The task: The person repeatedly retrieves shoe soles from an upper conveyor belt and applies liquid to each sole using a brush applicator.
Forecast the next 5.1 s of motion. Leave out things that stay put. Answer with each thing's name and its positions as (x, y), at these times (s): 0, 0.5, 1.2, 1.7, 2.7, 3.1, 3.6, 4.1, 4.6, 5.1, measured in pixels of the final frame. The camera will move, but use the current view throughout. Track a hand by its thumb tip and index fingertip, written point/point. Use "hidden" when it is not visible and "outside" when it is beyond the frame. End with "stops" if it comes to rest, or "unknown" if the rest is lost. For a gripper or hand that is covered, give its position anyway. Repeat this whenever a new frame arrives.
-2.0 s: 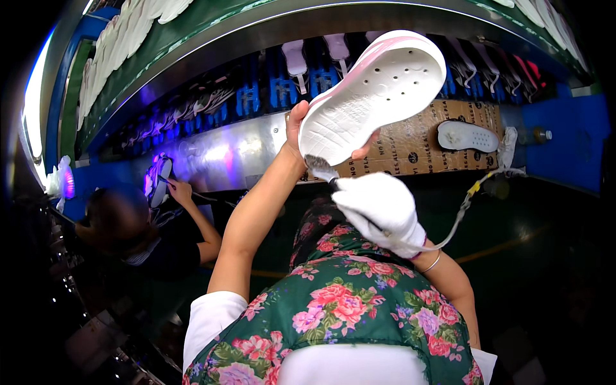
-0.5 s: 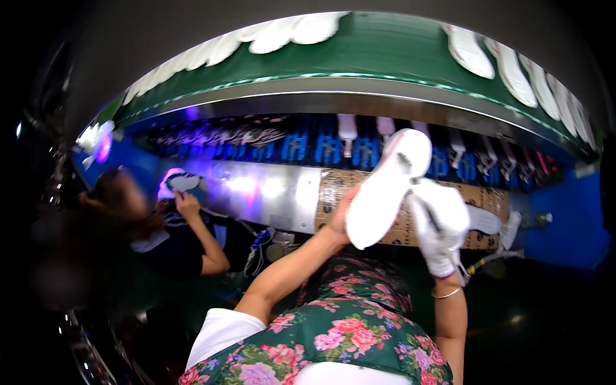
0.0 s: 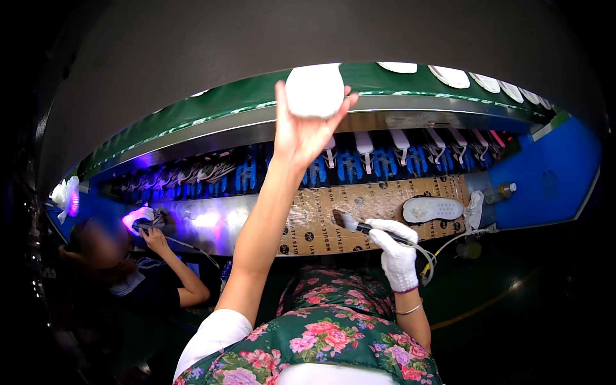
brush applicator with hose: (366, 228) (352, 235) (364, 224) (308, 238) (315, 214) (293, 227) (283, 257) (282, 260) (282, 270) (287, 259)
white shoe sole with pink trim: (315, 90) (326, 80) (343, 66) stops
white shoe sole with pink trim: hidden hidden (207, 140) (303, 266) (296, 237) (283, 222) (263, 204) (279, 197) (308, 217) (313, 230)
left hand: (278, 89)/(331, 79) (305, 77)/(349, 87) (153, 162)/(156, 150) (296, 231)/(318, 231) (273, 223)/(325, 222) (252, 212)/(297, 200) (238, 203)/(292, 204) (248, 185)/(303, 191) (299, 191)/(323, 205) (326, 210)/(326, 215)
right hand: (373, 234)/(374, 223) (357, 238)/(358, 228) (372, 230)/(371, 219) (317, 249)/(316, 236) (318, 233)/(317, 218) (302, 246)/(297, 235) (296, 264)/(290, 257) (293, 276)/(285, 269) (296, 279)/(289, 272) (299, 268)/(293, 261)

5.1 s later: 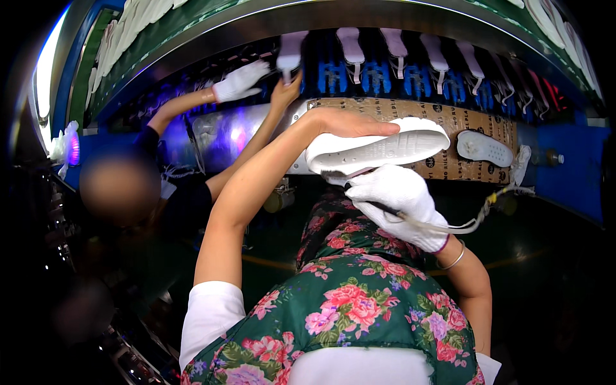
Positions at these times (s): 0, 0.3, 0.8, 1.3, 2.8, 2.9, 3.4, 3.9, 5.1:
brush applicator with hose: (350, 185) (360, 187) (405, 146) (412, 139) (379, 150) (396, 132) (372, 173) (380, 163) (418, 103)
white shoe sole with pink trim: (377, 148) (375, 125) (378, 138) (385, 119) (373, 79) (365, 81) (377, 80) (413, 91) (382, 114)
left hand: (395, 126)/(386, 131) (385, 89)/(385, 103) (367, 130)/(386, 128) (334, 122)/(395, 108) (321, 93)/(400, 93) (316, 92)/(395, 87) (315, 83)/(387, 76) (336, 74)/(402, 76) (336, 96)/(390, 103)
right hand: (362, 198)/(359, 189) (378, 194)/(376, 178) (411, 159)/(414, 145) (419, 161)/(426, 145) (391, 168)/(393, 154) (396, 165)/(397, 152) (384, 188)/(384, 176) (390, 187)/(389, 178) (421, 132)/(423, 120)

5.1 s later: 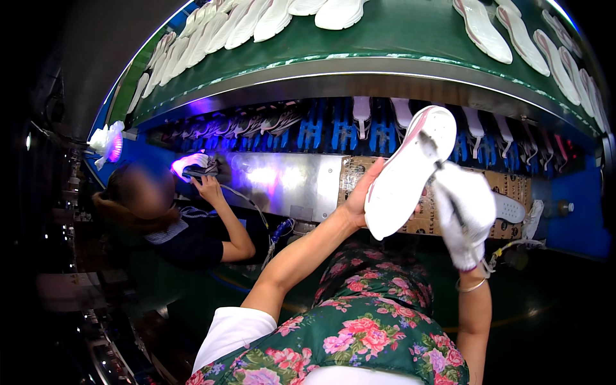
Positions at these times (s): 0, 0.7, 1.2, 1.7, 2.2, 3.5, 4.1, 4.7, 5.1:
brush applicator with hose: (439, 166) (434, 218) (416, 220) (444, 207) (383, 203) (362, 211) (351, 217) (355, 213) (354, 223)
white shoe sole with pink trim: (409, 173) (421, 21) (420, 11) stops
white shoe sole with pink trim: (308, 6) (308, 6) (304, 0) (284, 149) (366, 234) (359, 178) (343, 150) (381, 145) (395, 182)
left hand: (372, 154)/(416, 164) (387, 30)/(426, 25) (328, 29)/(323, 12) (224, 117)/(228, 105) (343, 201)/(392, 223) (316, 159)/(378, 157) (299, 140)/(370, 141) (344, 114)/(404, 144) (397, 146)/(405, 164)
right hand: (440, 190)/(442, 180) (440, 223)/(443, 210) (424, 223)/(425, 214) (457, 216)/(458, 200) (391, 216)/(394, 201) (375, 225)/(373, 215) (362, 237)/(357, 228) (362, 239)/(358, 228) (362, 245)/(356, 235)

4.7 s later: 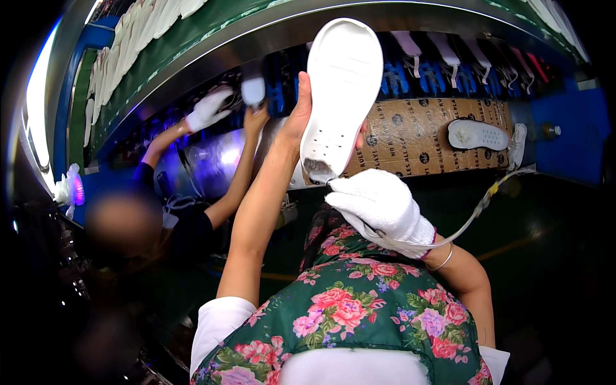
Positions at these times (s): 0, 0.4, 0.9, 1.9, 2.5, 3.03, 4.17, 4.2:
brush applicator with hose: (330, 181) (332, 191) (343, 183) (367, 149) (363, 130) (345, 151) (341, 205) (339, 212)
white shoe sole with pink trim: (341, 98) (368, 134) (362, 133) (347, 136) (356, 131) (343, 111) (356, 105) (358, 106)
left hand: (291, 74)/(368, 90) (361, 93)/(374, 110) (374, 97)/(373, 116) (303, 155)/(355, 125) (323, 142)/(374, 117) (306, 135)/(364, 110) (287, 120)/(363, 100) (286, 120)/(363, 101)
right hand: (345, 206)/(337, 197) (347, 212)/(337, 205) (360, 195)/(356, 185) (379, 172)/(378, 156) (373, 158)/(376, 137) (362, 171)/(361, 157) (355, 214)/(351, 207) (355, 218)/(351, 210)

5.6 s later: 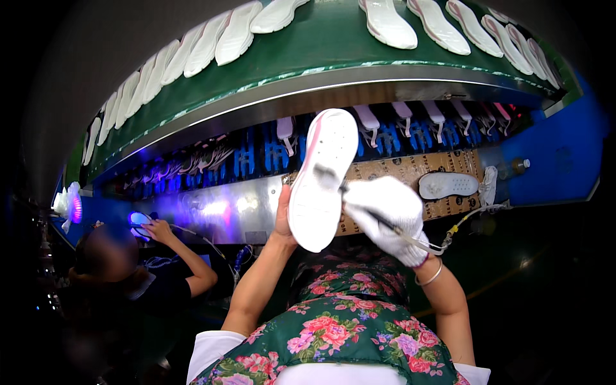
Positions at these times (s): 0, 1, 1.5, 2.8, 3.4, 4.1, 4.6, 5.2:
brush applicator with hose: (345, 191) (359, 220) (362, 203) (310, 211) (302, 217) (290, 247) (292, 245) (299, 238)
white shoe sole with pink trim: (322, 180) (329, 35) stops
white shoe sole with pink trim: (237, 34) (202, 81) (191, 98) (319, 224) (287, 209) (266, 190) (299, 185) (310, 203)
left hand: (276, 186)/(327, 173) (263, 34)/(263, 31) (145, 129)/(132, 131) (291, 211)/(336, 198) (250, 199)/(299, 178) (231, 185)/(284, 172) (269, 158)/(327, 177) (325, 175)/(338, 186)
right hand: (357, 208)/(356, 196) (363, 225)/(363, 216) (372, 210)/(371, 199) (323, 231)/(314, 222) (314, 236)/(307, 225) (304, 263)/(293, 257) (306, 267)/(296, 261) (312, 251)/(305, 245)

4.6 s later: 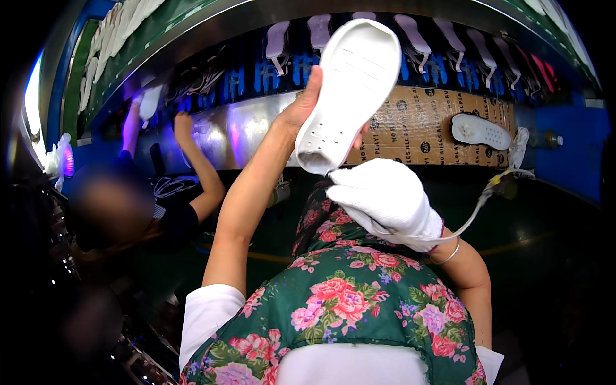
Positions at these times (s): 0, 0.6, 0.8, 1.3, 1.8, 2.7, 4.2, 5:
brush applicator with hose: (330, 174) (339, 164) (370, 147) (359, 149) (369, 105) (355, 128) (342, 182) (415, 150)
white shoe sole with pink trim: (348, 96) (362, 122) (349, 104) (342, 134) (347, 118) (345, 94) (390, 89) (338, 93)
left hand: (304, 63)/(374, 94) (373, 91)/(379, 108) (327, 64)/(371, 85) (305, 116)/(342, 105) (309, 123)/(368, 103) (304, 107)/(372, 92) (304, 71)/(386, 77) (265, 106)/(352, 88)
right hand: (345, 203)/(336, 196) (353, 183)/(347, 174) (381, 161)/(380, 144) (370, 164)/(368, 151) (384, 138)/(385, 122) (367, 153)/(368, 140) (356, 201)/(354, 186) (421, 167)/(425, 146)

